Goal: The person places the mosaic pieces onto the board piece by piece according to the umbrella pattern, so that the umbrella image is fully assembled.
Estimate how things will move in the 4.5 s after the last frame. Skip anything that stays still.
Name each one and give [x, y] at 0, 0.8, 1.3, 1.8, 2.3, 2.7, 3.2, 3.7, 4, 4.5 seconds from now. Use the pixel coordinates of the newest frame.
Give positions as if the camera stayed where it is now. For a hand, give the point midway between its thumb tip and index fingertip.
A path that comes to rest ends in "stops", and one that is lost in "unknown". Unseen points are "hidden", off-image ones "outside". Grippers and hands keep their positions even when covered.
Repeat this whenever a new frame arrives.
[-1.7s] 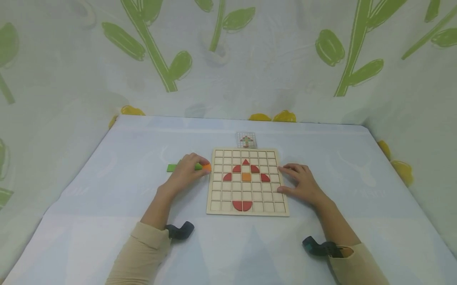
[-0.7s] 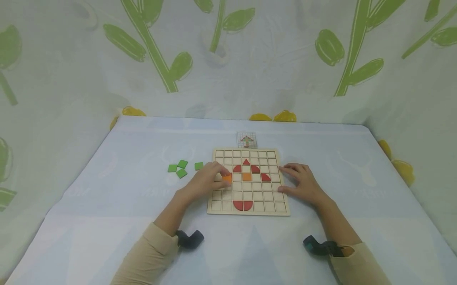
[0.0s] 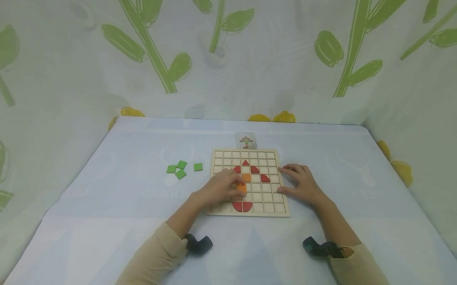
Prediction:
orange square tile: [241, 189] [247, 195] stops
left hand: [243, 191] [250, 198] [249, 198] [247, 195] [237, 187] [226, 178] [215, 170] [205, 165] [198, 165] [197, 167]

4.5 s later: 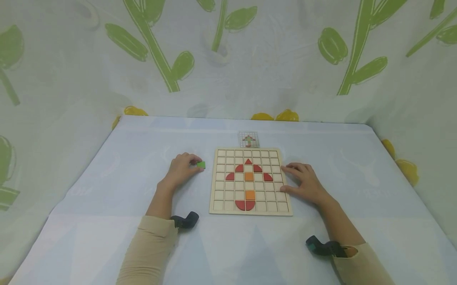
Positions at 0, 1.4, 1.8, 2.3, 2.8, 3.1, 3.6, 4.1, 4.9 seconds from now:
green square tile: [201, 165] [226, 165] [238, 166] [244, 167] [248, 167] stops
left hand: [200, 165] [226, 167] [238, 167] [245, 168] [248, 168] [249, 168] [249, 169] [249, 173] [236, 171]

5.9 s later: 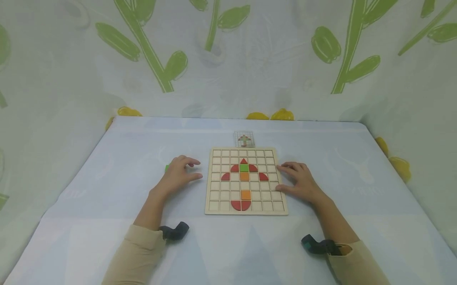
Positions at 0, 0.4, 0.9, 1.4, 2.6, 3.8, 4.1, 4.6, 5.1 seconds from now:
green square tile: [178, 173] [178, 173] [179, 174] [181, 174] [206, 174] [241, 174] [249, 174] [254, 176] [255, 176]
left hand: [198, 171] [185, 172] [177, 174] [178, 175] [204, 176] [240, 176] [247, 176] [254, 177] [253, 177]

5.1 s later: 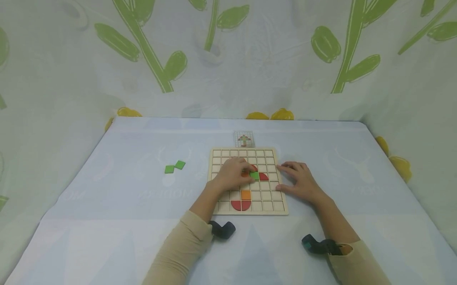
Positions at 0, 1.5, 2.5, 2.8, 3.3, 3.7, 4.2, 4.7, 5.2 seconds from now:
green square tile: [180, 165] [180, 165] [180, 165] [180, 165] [182, 166] [187, 167] [192, 168] [201, 169] [211, 173]
left hand: [253, 177] [222, 169] [185, 164] [181, 163] [180, 165] [183, 167] [189, 169] [198, 170] [209, 174]

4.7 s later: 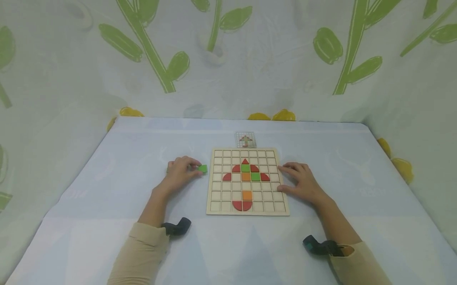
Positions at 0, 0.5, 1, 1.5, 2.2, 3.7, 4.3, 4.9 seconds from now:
green square tile: [203, 169] [213, 173] [227, 179] [237, 183] [246, 185] stops
left hand: [200, 170] [211, 174] [224, 180] [235, 184] [245, 187] [227, 180] [211, 178] [193, 172]

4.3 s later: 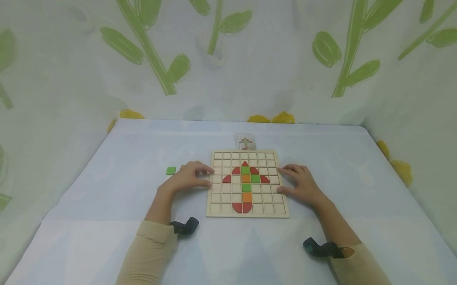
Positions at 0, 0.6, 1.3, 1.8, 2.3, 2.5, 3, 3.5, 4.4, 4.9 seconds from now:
green square tile: [171, 171] [171, 171] [171, 170] [172, 171] [177, 170] [181, 170] [190, 171] [201, 170] [225, 174] [236, 177]
left hand: [211, 180] [193, 173] [173, 171] [169, 172] [173, 171] [177, 172] [188, 172] [198, 172] [224, 177] [234, 179]

